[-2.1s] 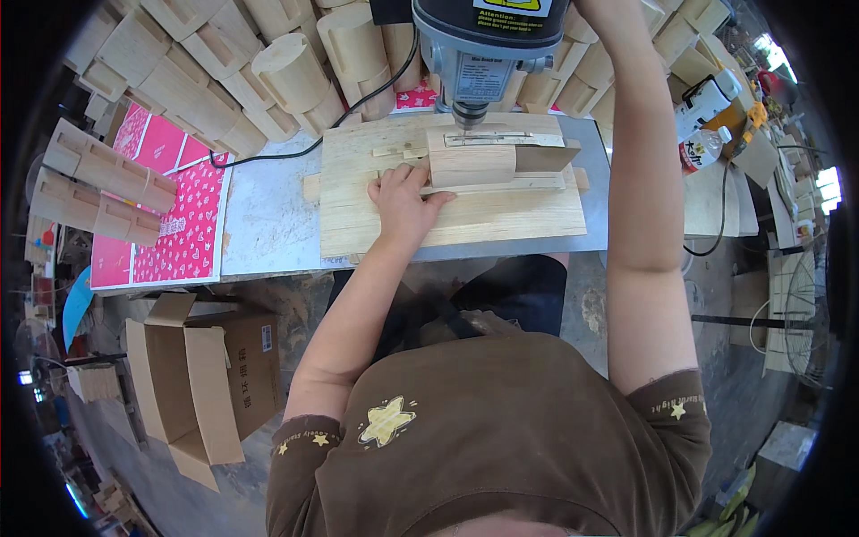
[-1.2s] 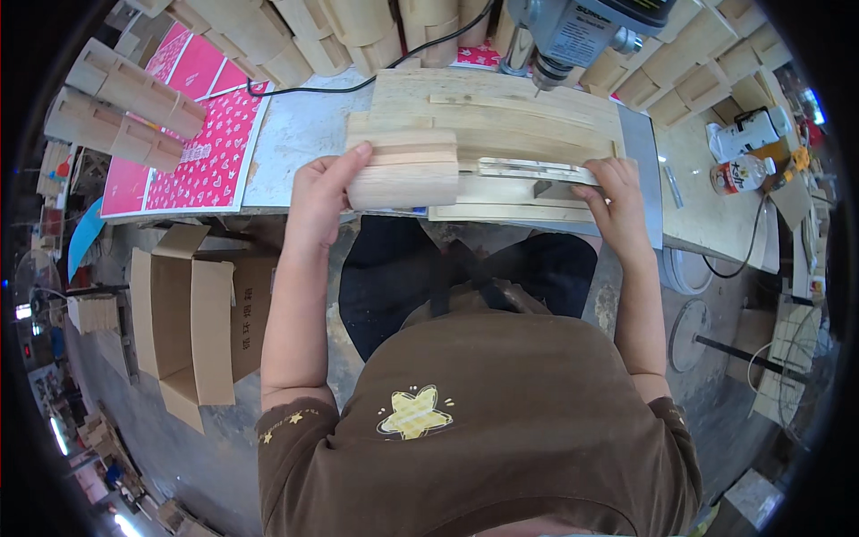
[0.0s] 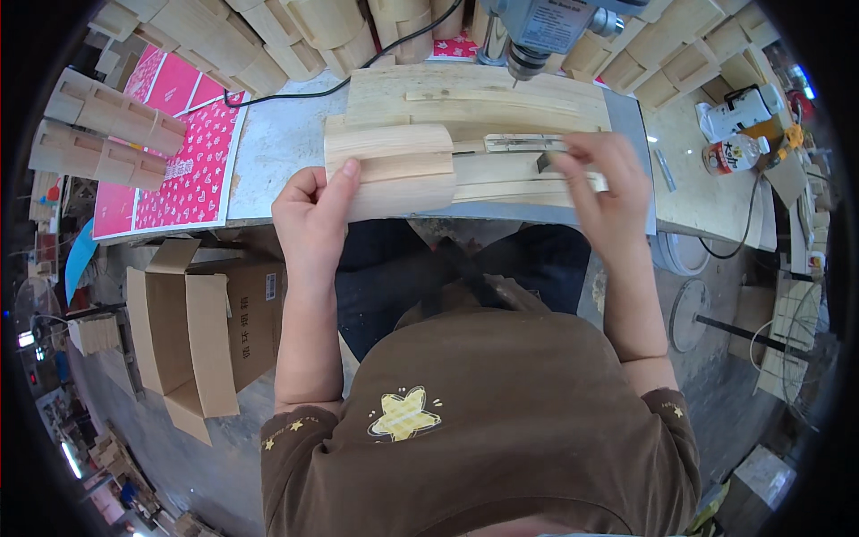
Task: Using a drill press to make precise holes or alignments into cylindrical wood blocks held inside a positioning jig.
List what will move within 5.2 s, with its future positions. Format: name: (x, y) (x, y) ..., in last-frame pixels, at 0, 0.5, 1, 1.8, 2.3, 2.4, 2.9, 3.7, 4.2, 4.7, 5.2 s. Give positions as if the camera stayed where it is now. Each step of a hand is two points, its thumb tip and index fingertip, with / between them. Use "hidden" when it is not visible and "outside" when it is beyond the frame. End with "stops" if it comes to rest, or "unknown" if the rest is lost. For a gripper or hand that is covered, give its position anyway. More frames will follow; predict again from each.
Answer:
wooden positioning jig with metal guide: (526, 168) (569, 174) (569, 174) (548, 145) (541, 123) (535, 121) (541, 124) (538, 122) (572, 129) stops
grooved cylindrical wood block: (391, 170) (359, 199) (345, 163) (494, 128) (487, 110) (481, 109) (480, 112) (476, 111) (515, 113) (510, 113) (518, 110)
drill press feed lever: hidden hidden hidden hidden hidden hidden outside (636, 2) (627, 48) (626, 40) outside
left hand: (347, 160)/(346, 182) (315, 210)/(308, 218) (286, 160)/(299, 171) (477, 180)/(445, 125) (462, 151)/(441, 110) (455, 152)/(437, 112) (451, 151)/(438, 113) (455, 152)/(442, 111) (480, 152)/(466, 112) (478, 152)/(464, 112) (489, 146)/(474, 114)
right hand: (551, 160)/(566, 140) (456, 179)/(453, 169) (550, 161)/(543, 117) (567, 149)/(583, 121) (556, 125)/(578, 93) (553, 124)/(575, 89) outside outside (639, 74)/(637, 83) (641, 43)/(642, 47) (597, 67)/(603, 45)

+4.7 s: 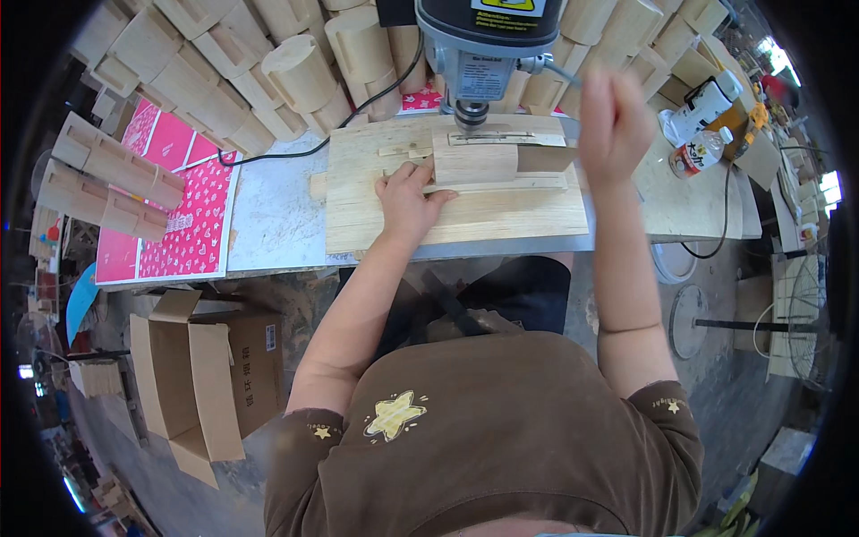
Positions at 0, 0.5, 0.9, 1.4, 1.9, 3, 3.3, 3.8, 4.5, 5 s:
wooden positioning jig with metal guide: (528, 164) (532, 162) (496, 218) (496, 228) (504, 224) (489, 223) (493, 225) (501, 222) (519, 212) (503, 163)
grooved cylindrical wood block: (475, 157) (482, 154) (363, 187) (209, 232) (170, 224) (160, 230) stops
grooved cylindrical wood block: (299, 74) (299, 74) (299, 74) (299, 74) (299, 74) (299, 69) (358, 150) (415, 228) (468, 203) (454, 158)
drill press feed lever: (562, 74) (577, 16) (577, 16) hidden hidden hidden hidden hidden hidden hidden
left hand: (452, 196)/(436, 161) (461, 190)/(445, 161) (345, 211)/(327, 182) (231, 233)/(204, 228) (195, 224)/(175, 231) (339, 77)/(274, 78) (350, 181)/(339, 119) (386, 249)/(414, 193) (461, 241)/(421, 201) (433, 199)/(411, 164)
right hand: (574, 74)/(577, 77) (548, 103)/(553, 80) (552, 216)/(554, 195) (550, 220)/(553, 200) (557, 223)/(560, 202) (543, 228)/(546, 206) (545, 222)/(546, 201) (544, 216)/(542, 196) (526, 216)/(568, 179) (514, 170)/(549, 127)

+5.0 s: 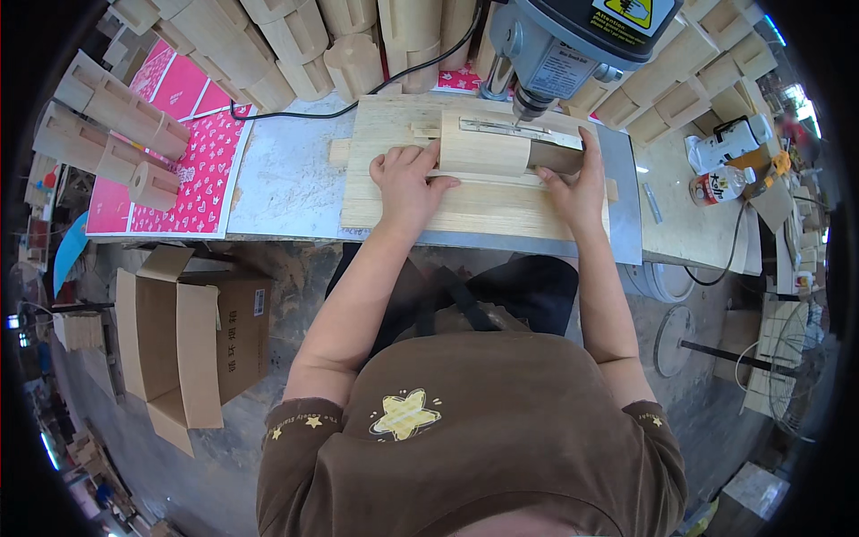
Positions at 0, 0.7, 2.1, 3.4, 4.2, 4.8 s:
wooden positioning jig with metal guide: (534, 158) (532, 158) (559, 164) (560, 162) (513, 233) (528, 207)
grooved cylindrical wood block: (485, 145) (481, 143) (510, 148) (508, 149) (382, 225) (478, 189)
left hand: (454, 183)/(436, 145) (453, 183)/(438, 145) (478, 183)/(467, 144) (488, 179)/(471, 145) (352, 196)/(347, 222) (462, 213)/(436, 185)
right hand: (541, 167)/(584, 129) (662, 45)/(670, 60) outside outside (568, 231)/(575, 211) (555, 209)/(563, 186)

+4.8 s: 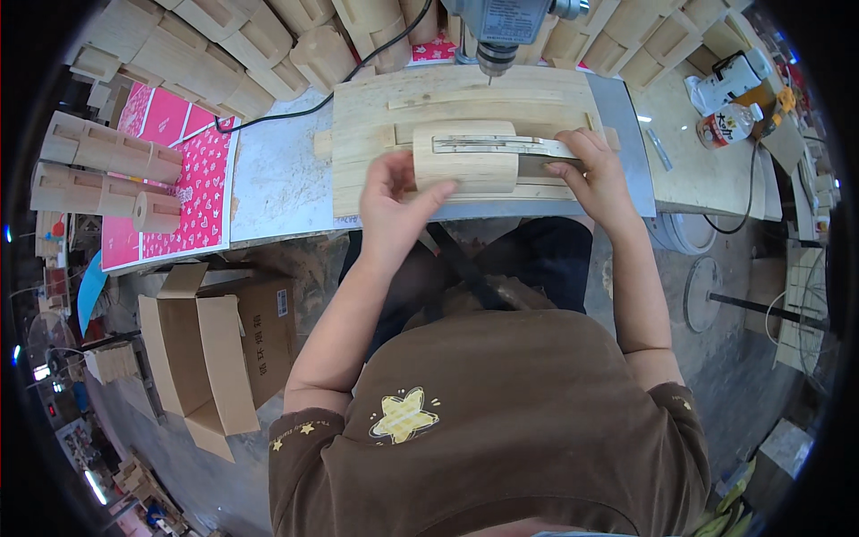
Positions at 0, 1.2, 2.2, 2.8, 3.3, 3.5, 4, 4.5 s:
wooden positioning jig with metal guide: (525, 169) (521, 119) (550, 120) (554, 119) (532, 141) (523, 173) (529, 185) (525, 117)
grooved cylindrical wood block: (464, 157) (461, 112) (495, 111) (496, 111) (447, 135) (402, 171) (457, 182) (469, 109)
left hand: (452, 185)/(423, 160) (444, 157)/(423, 119) (473, 155)/(454, 114) (480, 151)/(459, 116) (428, 169)/(413, 147) (386, 187)/(372, 182) (425, 166)/(421, 187) (456, 158)/(421, 110)
right hand: (554, 167)/(558, 141) (603, 73)/(598, 67) (599, 75)/(591, 78) outside (574, 136)/(576, 116) (579, 166)/(581, 145) (567, 179)/(571, 158) (544, 109)/(550, 84)

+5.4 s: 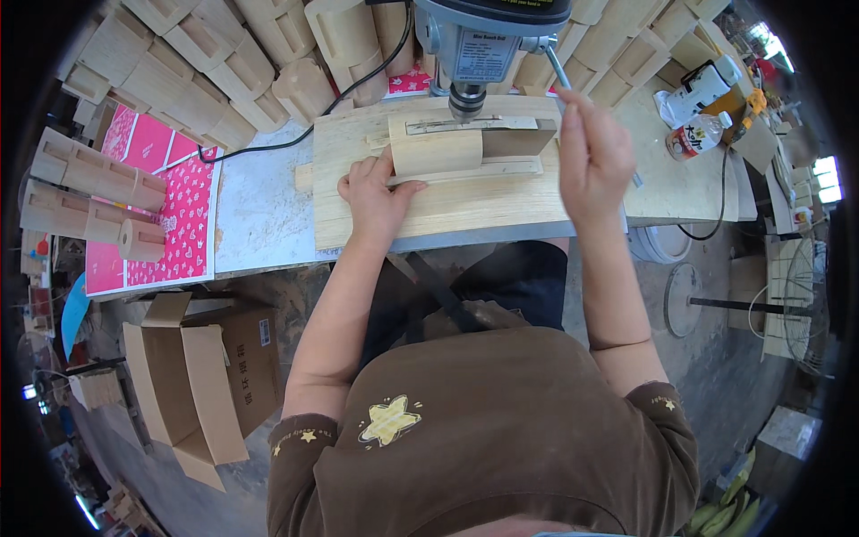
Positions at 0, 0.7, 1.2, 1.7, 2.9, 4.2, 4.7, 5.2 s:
wooden positioning jig with metal guide: (493, 149) (522, 148) (517, 146) (533, 142) (531, 243) (526, 258) (510, 221) (500, 213)
grooved cylindrical wood block: (435, 144) (467, 142) (469, 141) (478, 140) (107, 239) stops
grooved cylindrical wood block: (303, 90) (303, 90) (303, 90) (303, 90) (303, 90) (300, 85) (321, 147) (401, 218)
left hand: (421, 187)/(397, 148) (449, 185)/(425, 144) (451, 183)/(427, 144) (457, 180)/(434, 159) (115, 226)/(101, 235) (332, 90)/(280, 87) (329, 184)/(298, 117) (391, 253)/(395, 181)
right hand: (561, 110)/(558, 99) outside (536, 123)/(535, 115) outside (584, 216)/(581, 206) (596, 248)/(594, 236) (584, 234)/(586, 213) (553, 206)/(549, 186)

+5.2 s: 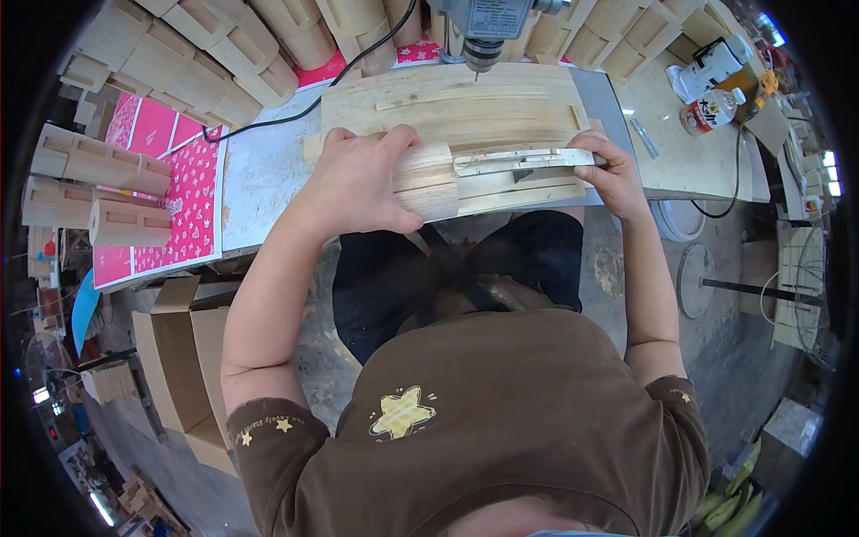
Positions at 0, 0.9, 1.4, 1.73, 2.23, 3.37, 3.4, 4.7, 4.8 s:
wooden positioning jig with metal guide: (517, 180) (516, 166) (534, 153) (527, 122) (512, 114) (524, 114) (537, 114) (530, 112) (537, 113)
grooved cylindrical wood block: (416, 183) (440, 162) (477, 144) (478, 113) (454, 109) (467, 111) (482, 110) (473, 111) (480, 110)
left hand: (405, 220)/(408, 147) (464, 212)/(389, 177) (479, 194)/(427, 149) (456, 156)/(426, 115) (432, 155)/(410, 120) (443, 155)/(422, 122) (449, 153)/(429, 120) (460, 147)/(440, 120) (461, 145)/(441, 119)
right hand: (572, 173)/(567, 152) (560, 158)/(575, 135) (549, 149)/(567, 128) (547, 119)/(562, 97) outside outside outside outside (555, 71)/(559, 58)

